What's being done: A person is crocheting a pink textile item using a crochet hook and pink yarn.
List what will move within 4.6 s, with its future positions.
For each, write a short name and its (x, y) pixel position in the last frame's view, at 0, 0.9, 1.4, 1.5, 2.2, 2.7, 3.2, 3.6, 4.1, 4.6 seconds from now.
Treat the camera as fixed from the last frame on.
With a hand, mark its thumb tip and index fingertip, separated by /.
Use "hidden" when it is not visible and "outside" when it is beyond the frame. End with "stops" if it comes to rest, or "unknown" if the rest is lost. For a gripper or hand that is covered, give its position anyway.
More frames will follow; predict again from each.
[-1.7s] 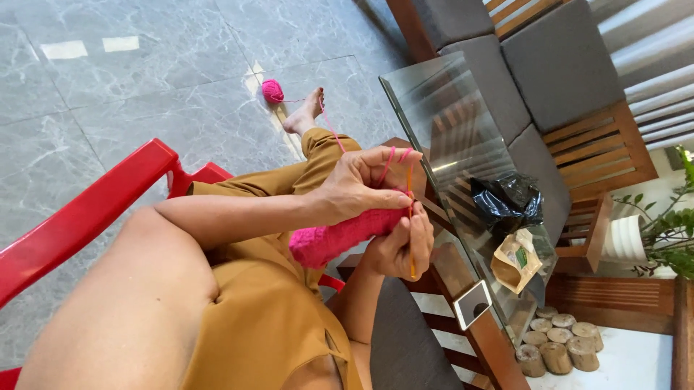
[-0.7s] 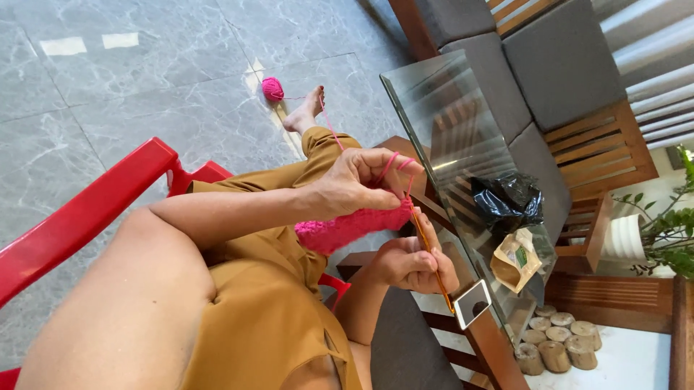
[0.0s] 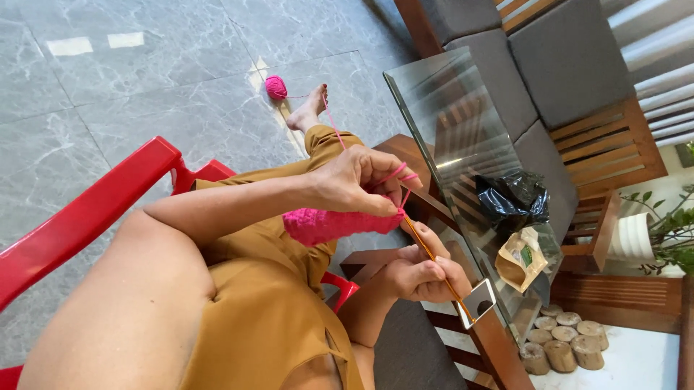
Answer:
pink crocheted piece: (342, 224) (343, 236) (356, 240) (359, 244) (381, 270) (368, 234) (357, 252) (361, 254) (366, 242) (353, 241)
orange crochet hook: (434, 262) (443, 269) (437, 231) (437, 227) (464, 255) (439, 250) (437, 251) (442, 253) (423, 236) (434, 274)
left hand: (394, 210)/(419, 188) (395, 218)/(420, 199) (405, 209)/(418, 192) (401, 193)/(404, 193) (407, 216)/(457, 145) (408, 225)/(423, 99) (391, 189)/(371, 192) (410, 254)/(449, 181) (423, 229)/(439, 171) (409, 215)/(434, 179)
right hand: (446, 284)/(444, 269) (455, 288)/(452, 276) (453, 247)/(450, 236) (459, 243)/(453, 232) (469, 245)/(463, 232) (449, 262)/(447, 257) (458, 267)/(450, 255) (463, 271)/(458, 259) (429, 232)/(430, 246) (441, 298)/(443, 276)

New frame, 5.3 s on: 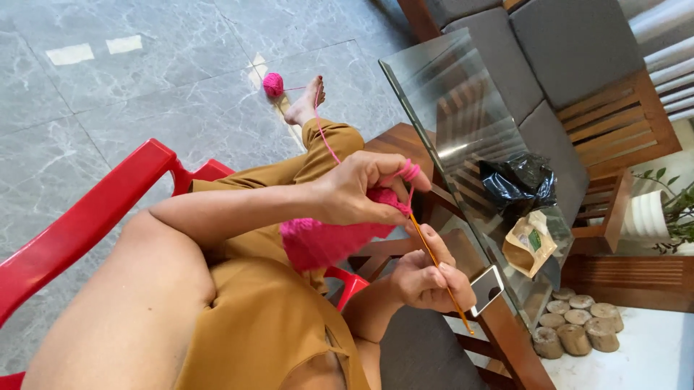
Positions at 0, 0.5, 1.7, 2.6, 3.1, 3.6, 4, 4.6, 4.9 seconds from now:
pink crocheted piece: (336, 236) (328, 245) (329, 244) (358, 221) (342, 223) (350, 224) (357, 222) (385, 262) (371, 256)
orange crochet hook: (439, 269) (438, 261) (437, 272) (437, 212) (442, 218) (432, 205) (436, 200) (454, 226) (436, 214)
left hand: (409, 226)/(430, 188) (389, 227)/(413, 215) (393, 211)/(396, 195) (405, 197)/(393, 174) (399, 199)/(389, 179) (401, 198)/(391, 177) (403, 194)/(406, 143) (366, 173)/(361, 166) (384, 223)/(406, 117)
right hand: (444, 292)/(451, 279) (454, 284)/(458, 278) (438, 287)/(446, 275) (459, 224)/(452, 218) (464, 227)/(458, 223) (446, 217)/(444, 213) (452, 210)/(441, 206) (482, 229)/(461, 225) (458, 215)/(444, 213)

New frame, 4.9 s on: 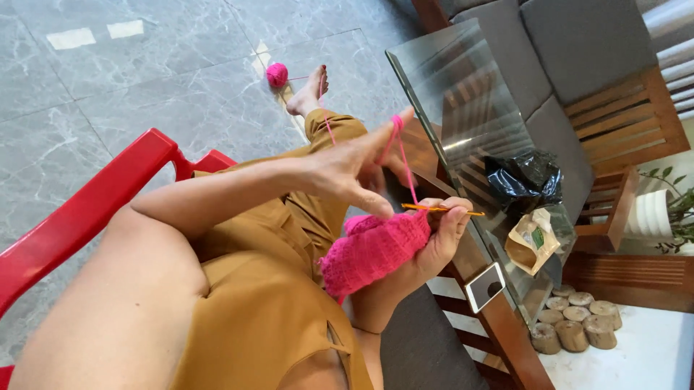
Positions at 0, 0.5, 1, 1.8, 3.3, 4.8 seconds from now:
pink crocheted piece: (374, 251) (376, 239) (366, 243) (362, 229) (358, 224) (348, 213)
orange crochet hook: (442, 210) (450, 227) (455, 222) (442, 207) (427, 240) (454, 227)
left hand: (389, 218)/(414, 108) (399, 186)/(398, 144) (402, 228)/(427, 143) (408, 208)/(429, 160) (415, 186)/(423, 176) (397, 194)/(418, 189)
right hand: (465, 211)/(450, 210) (474, 231)/(461, 226) (474, 229)/(457, 220) (464, 219)/(453, 204) (439, 251)/(434, 239) (468, 232)/(463, 225)

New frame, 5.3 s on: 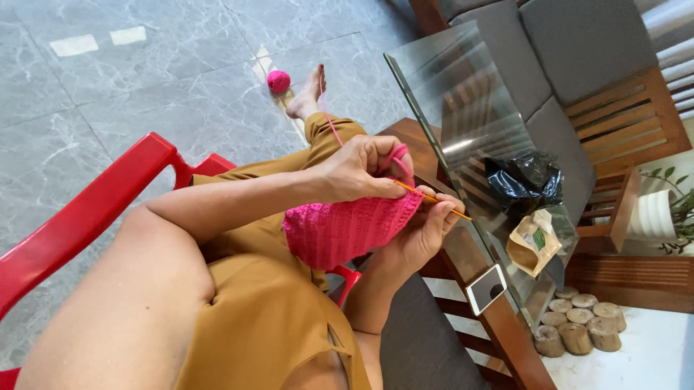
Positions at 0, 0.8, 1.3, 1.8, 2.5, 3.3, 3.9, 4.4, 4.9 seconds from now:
pink crocheted piece: (347, 227) (368, 208) (351, 215) (342, 217) (346, 224) (373, 218) (371, 216) (363, 216) (352, 217)
orange crochet hook: (432, 199) (426, 213) (452, 239) (447, 240) (442, 214) (443, 196) (434, 217) (449, 223) (450, 241)
left hand: (408, 193)/(422, 168) (413, 195)/(424, 117) (402, 203)/(422, 123) (397, 194)/(431, 137) (404, 200)/(429, 169) (422, 197)/(436, 120) (423, 201)/(438, 137) (416, 196)/(436, 137) (407, 190)/(436, 151)
right hand: (451, 206)/(443, 202) (429, 204)/(431, 206) (459, 245)/(456, 234) (458, 251)/(453, 242) (461, 221)/(458, 212) (457, 206)/(451, 203) (436, 207)/(439, 205) (460, 234)/(459, 226) (463, 254)/(459, 242)

